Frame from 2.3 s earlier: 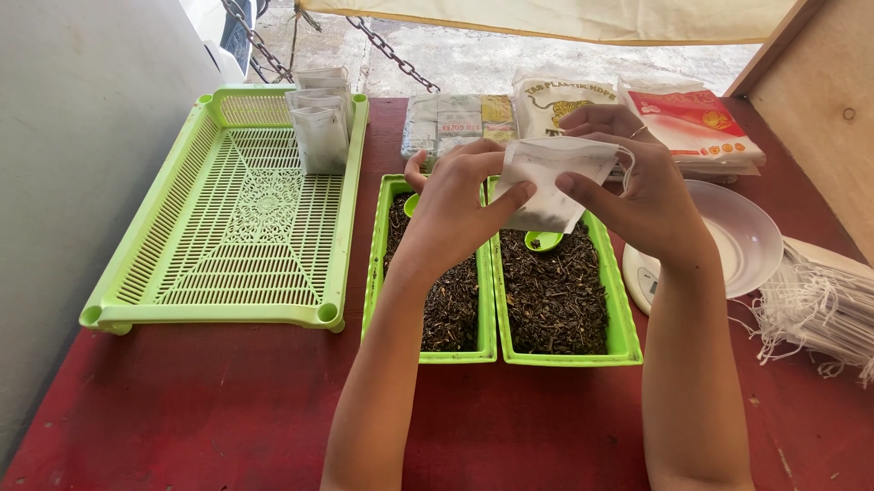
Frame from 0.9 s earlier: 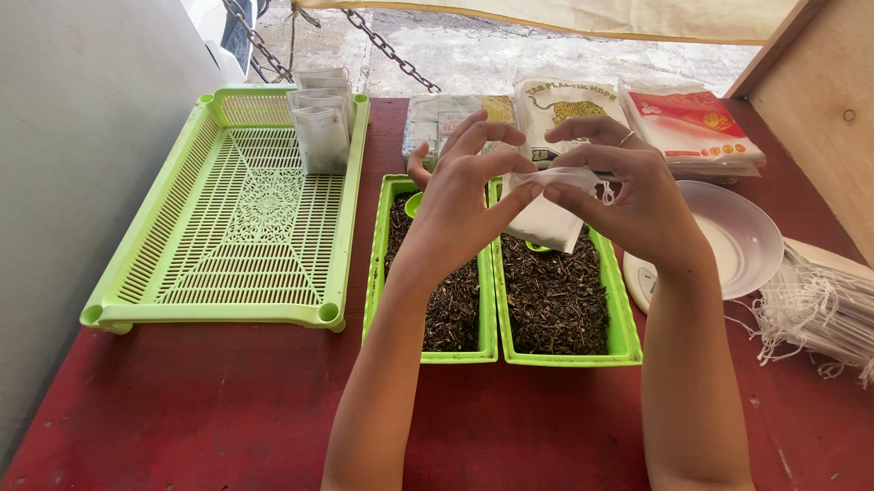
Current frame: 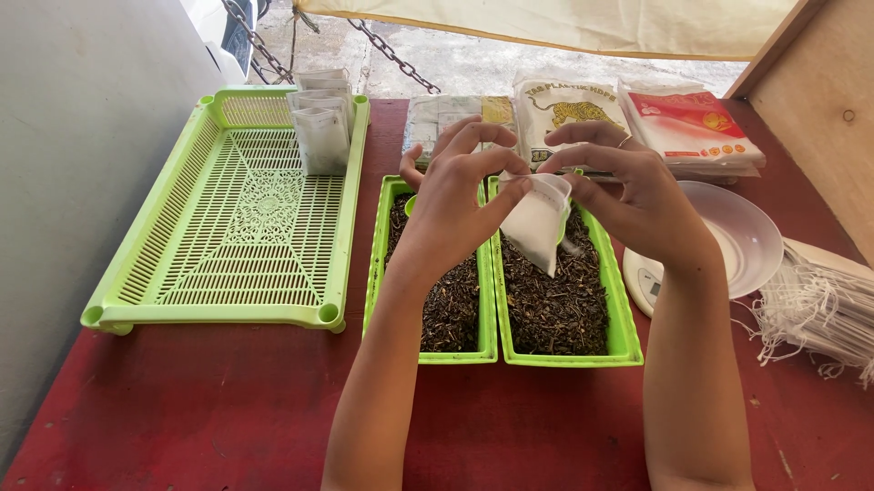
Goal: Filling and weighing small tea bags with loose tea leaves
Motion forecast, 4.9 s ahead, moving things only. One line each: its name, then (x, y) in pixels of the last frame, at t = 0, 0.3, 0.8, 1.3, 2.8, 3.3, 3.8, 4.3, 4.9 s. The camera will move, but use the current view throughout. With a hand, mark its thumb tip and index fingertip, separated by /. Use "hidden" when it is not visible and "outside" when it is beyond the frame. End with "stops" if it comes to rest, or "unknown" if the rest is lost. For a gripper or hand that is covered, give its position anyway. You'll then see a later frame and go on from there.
white drawstring tea bag: (535, 221) (530, 224) (526, 214) (523, 210) (535, 218) (531, 222) (526, 222) (526, 211) (537, 198)
left hand: (528, 186)/(525, 183) (533, 190)/(528, 188) (536, 185)/(503, 160) (521, 178)/(519, 176) (534, 189)/(529, 184) (529, 188)/(527, 188) (526, 191)/(529, 189) (551, 220)/(535, 169) (530, 245)/(518, 212)
right hand: (559, 178)/(543, 169) (541, 194)/(537, 180) (547, 184)/(548, 179) (551, 177)/(552, 169) (543, 190)/(545, 179) (540, 197)/(549, 180) (538, 194)/(544, 183) (546, 193)/(550, 179) (564, 178)/(580, 163)

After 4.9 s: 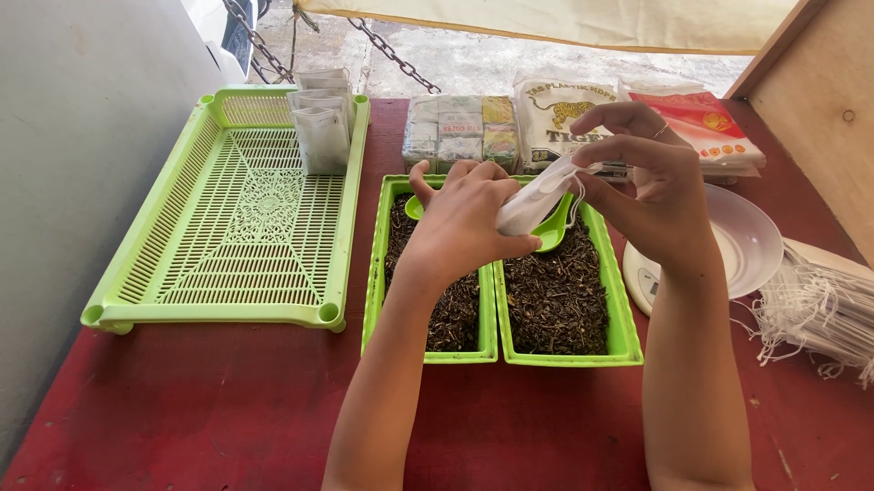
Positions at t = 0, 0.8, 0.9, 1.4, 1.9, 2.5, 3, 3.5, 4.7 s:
white drawstring tea bag: (537, 198) (530, 181) (526, 180) (526, 180) (529, 181) (530, 184) stops
left hand: (530, 245)/(518, 212) (495, 224)/(485, 212) (493, 223)/(484, 207) (490, 219)/(480, 204) (488, 217)/(481, 203) (488, 217)/(481, 205) (487, 218)/(482, 205) (488, 218)/(481, 206) (490, 224)/(485, 214)
right hand: (564, 178)/(580, 163) (565, 182)/(560, 139) (571, 184)/(561, 149) (568, 206)/(567, 178) (573, 212)/(569, 195) (575, 199)/(574, 175) (579, 201)/(586, 188) (583, 188)/(594, 183) (580, 198)/(583, 209)

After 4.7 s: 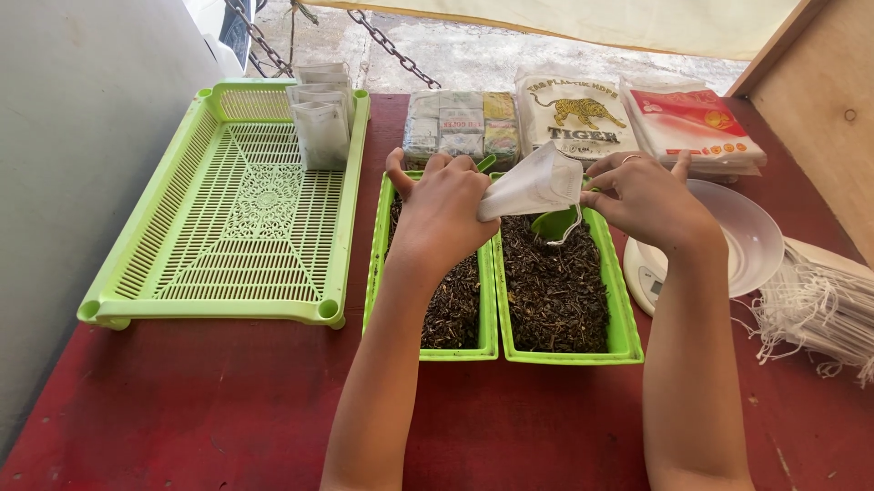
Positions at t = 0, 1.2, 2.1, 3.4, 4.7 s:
white drawstring tea bag: (535, 184) (536, 189) (538, 193) (519, 203) (526, 204)
green plastic scoop: (560, 221) (573, 213) (564, 227) (607, 194) (608, 163)
left hand: (492, 222)/(487, 212) (493, 226)/(489, 215) (493, 230)/(486, 221) (476, 238)/(467, 230) (503, 251)/(476, 242)
right hand: (582, 196)/(585, 207) (597, 180)/(595, 187) (586, 192)/(587, 209) (651, 137)/(649, 177) (671, 108)/(660, 143)

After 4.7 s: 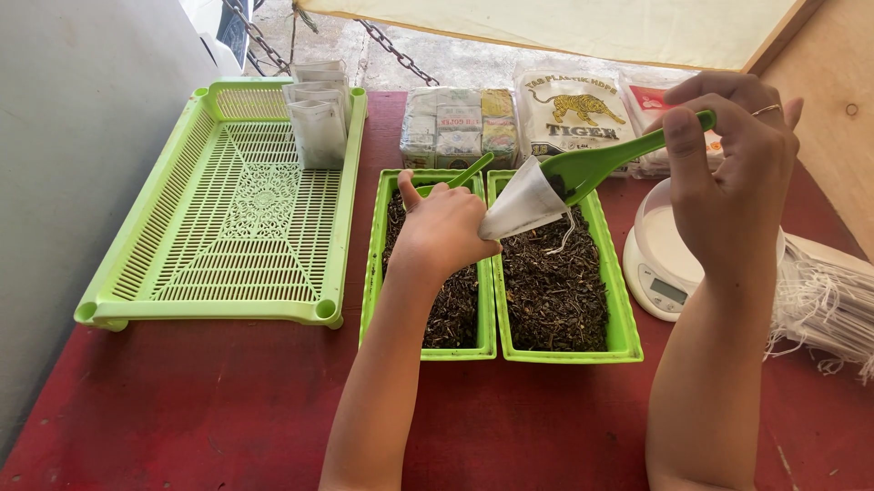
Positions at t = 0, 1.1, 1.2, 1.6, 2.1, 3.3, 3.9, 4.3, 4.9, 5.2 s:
white drawstring tea bag: (523, 202) (521, 190) (519, 187) (514, 178) (516, 177) (534, 181) (538, 176) (543, 176) (546, 177) (555, 178)
green plastic scoop: (605, 160) (591, 146) (598, 139) (611, 157) (572, 220) (545, 232) stops
left hand: (500, 249)/(473, 240) (514, 241)/(486, 227) (512, 236)/(485, 223) (502, 226)/(470, 224) (502, 225)/(470, 223) (519, 227)/(493, 216) (549, 239)/(506, 208) (530, 228)/(507, 178) (521, 202)/(528, 195) (545, 238)/(532, 210)
right hand: (668, 103)/(658, 139) (670, 140)/(646, 129) (687, 136)/(661, 128) (666, 122)/(664, 125) (595, 178)/(596, 202) (564, 201)/(552, 175) (572, 175)/(570, 165) (588, 161)/(585, 154) (590, 154)/(591, 140) (604, 142)/(599, 129)

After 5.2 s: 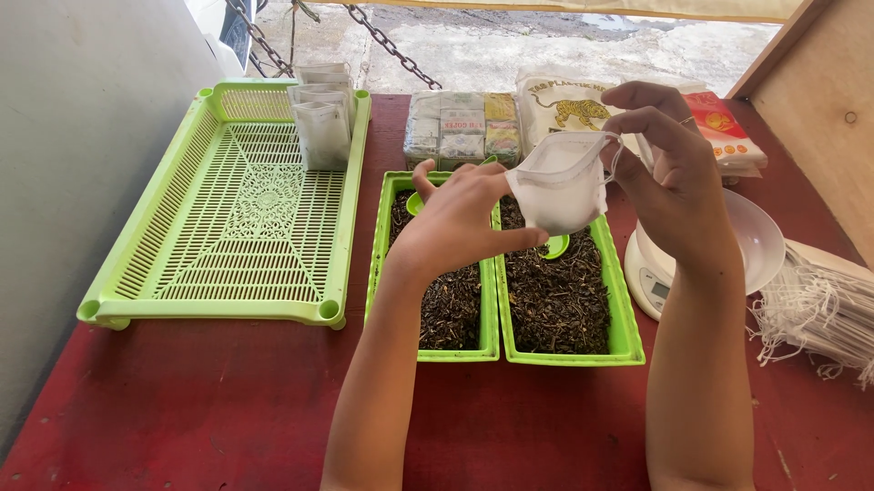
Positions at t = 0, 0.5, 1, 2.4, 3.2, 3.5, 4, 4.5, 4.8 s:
white drawstring tea bag: (560, 181) (559, 172) (549, 143) (566, 143) (568, 139) (575, 135) (588, 151) (563, 141) (567, 133)
left hand: (550, 240)/(537, 213) (548, 230)/(522, 226) (545, 206)/(521, 219) (542, 216)/(538, 176) (544, 202)/(532, 195) (528, 196)/(528, 198) (542, 209)/(526, 205) (541, 190)/(524, 185) (544, 205)/(527, 178)
right hand: (609, 146)/(605, 133) (614, 146)/(613, 131) (567, 211)/(555, 192) (571, 189)/(560, 175) (561, 188)/(569, 189) (564, 183)/(570, 189) (558, 196)/(565, 165) (556, 207)/(583, 212) (561, 194)/(561, 180)

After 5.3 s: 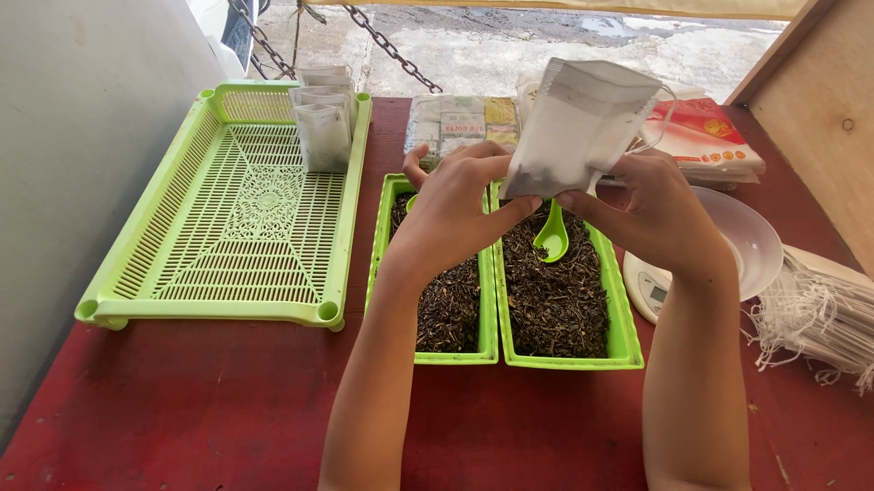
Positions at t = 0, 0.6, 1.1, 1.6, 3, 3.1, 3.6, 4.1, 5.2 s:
white drawstring tea bag: (576, 130) (569, 143) (566, 142) (564, 143) (555, 166) (557, 166) (562, 162) (560, 161) (548, 168)
left hand: (536, 201)/(532, 189) (550, 200)/(525, 197) (542, 214)/(534, 195) (534, 211)/(518, 208) (541, 225)/(530, 218) (536, 221)/(528, 215) (535, 214)/(530, 203) (538, 210)/(527, 204) (508, 173)/(508, 173)
right hand: (564, 198)/(576, 199) (561, 207)/(565, 204) (568, 204)/(570, 193) (579, 184)/(572, 198) (571, 172)/(565, 172) (568, 174)/(565, 174) (573, 173)/(572, 171) (569, 180)/(564, 159) (583, 172)/(589, 172)

